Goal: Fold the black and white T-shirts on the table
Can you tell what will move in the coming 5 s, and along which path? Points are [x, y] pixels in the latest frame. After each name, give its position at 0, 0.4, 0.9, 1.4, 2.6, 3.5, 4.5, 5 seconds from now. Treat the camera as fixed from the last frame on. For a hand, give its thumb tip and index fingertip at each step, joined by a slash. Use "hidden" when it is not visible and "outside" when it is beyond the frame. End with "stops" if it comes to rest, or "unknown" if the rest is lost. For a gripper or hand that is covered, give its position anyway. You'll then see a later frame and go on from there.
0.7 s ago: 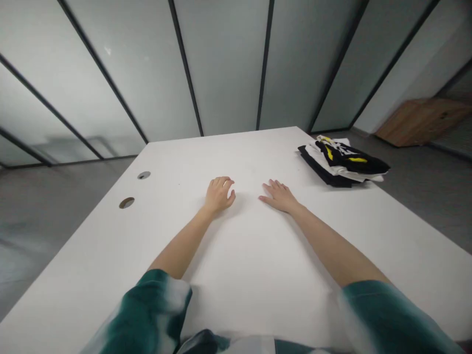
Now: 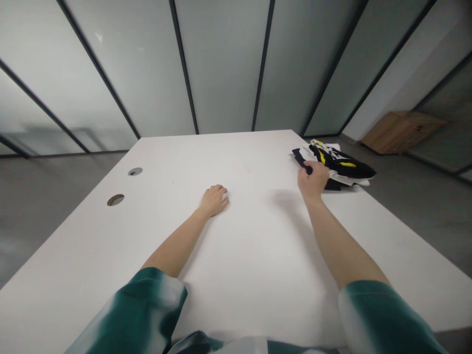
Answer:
black T-shirt with yellow and white print: [340, 160] [338, 158] [229, 196] [235, 193] [231, 189] [224, 189] [233, 195] [179, 199]
right hand: [302, 170]/[302, 164] [325, 162]/[333, 160] [238, 202]/[232, 194] [228, 190]/[225, 190] unknown

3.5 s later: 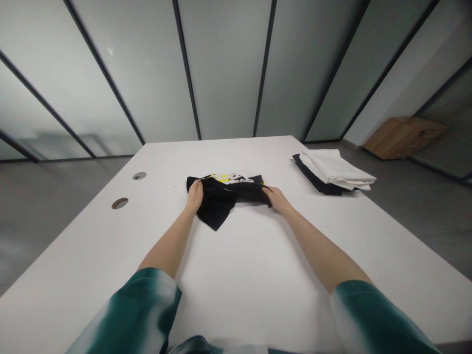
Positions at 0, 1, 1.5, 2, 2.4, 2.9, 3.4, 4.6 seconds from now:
black T-shirt with yellow and white print: [225, 193] [233, 199] [181, 203] [147, 205] [127, 206] [119, 211] [117, 217] [117, 217]
cream-white T-shirt: [337, 167] [337, 167] [337, 167] [337, 167] [337, 167] [337, 167] [336, 166] [227, 190]
left hand: [203, 181]/[206, 184] [228, 184]/[227, 170] unknown
right hand: [260, 189]/[260, 196] [251, 172]/[245, 177] [276, 183]/[273, 189] [262, 194]/[261, 199] [260, 197]/[259, 202] [272, 186]/[269, 186] [330, 175]/[333, 171] [248, 200]/[248, 202]

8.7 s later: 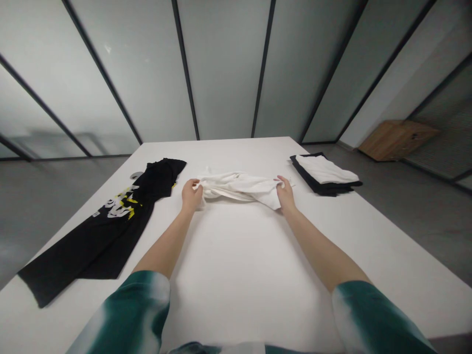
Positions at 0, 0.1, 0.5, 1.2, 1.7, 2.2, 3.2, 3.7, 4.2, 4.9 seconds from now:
cream-white T-shirt: [237, 187] [239, 189] [240, 194] [238, 185] [159, 172] [154, 185] [148, 200] [144, 203] stops
white T-shirt: [326, 169] [326, 169] [326, 169] [326, 169] [326, 169] [326, 169] [326, 169] [326, 169] [326, 169] [276, 178]
left hand: [201, 185]/[202, 184] [211, 191]/[212, 184] [232, 210]/[229, 206] [243, 178]/[235, 165] [130, 142]/[136, 136] unknown
right hand: [276, 184]/[273, 178] [273, 188]/[269, 180] [260, 198]/[261, 198] [240, 162]/[232, 168] [288, 181]/[285, 188] [281, 186]/[279, 193] [278, 191]/[276, 197] [277, 191]/[276, 198] [290, 186]/[288, 181] [277, 185]/[273, 185]

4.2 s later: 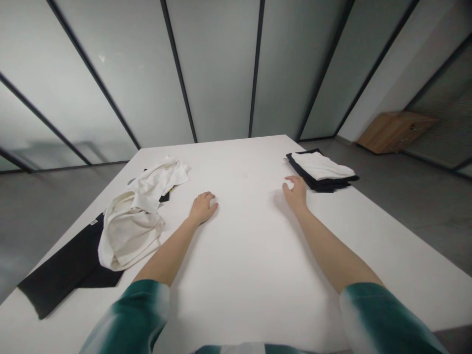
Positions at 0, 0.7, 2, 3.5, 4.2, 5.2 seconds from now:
white T-shirt: [322, 165] [271, 178] [233, 201] [224, 200] [232, 195] [228, 194]
left hand: [216, 204]/[215, 198] [217, 204]/[215, 195] [229, 210]/[231, 208] [213, 199]/[217, 200] [203, 195]/[207, 194] [178, 187]/[182, 190]
right hand: [286, 184]/[284, 180] [272, 184]/[269, 184] [232, 210]/[230, 200] [249, 200]/[246, 190] [285, 179]/[281, 182] [274, 179]/[272, 174]

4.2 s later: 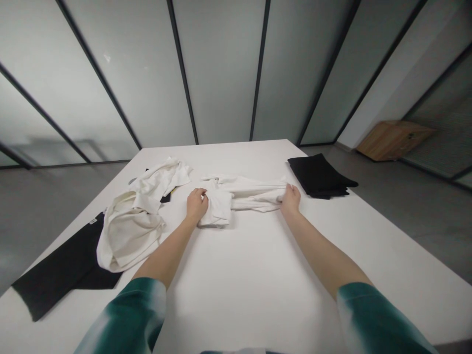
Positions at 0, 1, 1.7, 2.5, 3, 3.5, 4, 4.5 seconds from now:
white T-shirt: [235, 197] [231, 196] [238, 191] [233, 191] [229, 195] [234, 198] [235, 198] [247, 195]
left hand: [206, 196]/[209, 195] [180, 187]/[184, 190] [215, 198]/[217, 198] [230, 214]/[225, 204] [182, 188]/[176, 182] [218, 201]/[218, 202] [211, 201]/[206, 202] [249, 189]/[248, 178]
right hand: [288, 182]/[284, 185] [277, 183]/[275, 177] [246, 205]/[244, 202] [241, 202]/[241, 197] [275, 186]/[272, 185] [252, 195]/[247, 192] [275, 182]/[272, 176] [260, 171]/[259, 175]

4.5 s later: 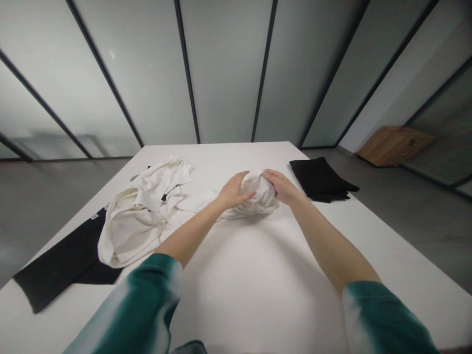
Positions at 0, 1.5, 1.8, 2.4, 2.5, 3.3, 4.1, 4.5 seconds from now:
white T-shirt: [249, 197] hidden hidden [159, 184] [159, 184] [136, 212] stops
right hand: [262, 173]/[261, 177] [282, 193]/[279, 195] [280, 196]/[276, 198] [279, 198]/[275, 200] [278, 198]/[274, 200] [278, 199]/[274, 200] [297, 191]/[294, 185] [314, 193]/[322, 183]

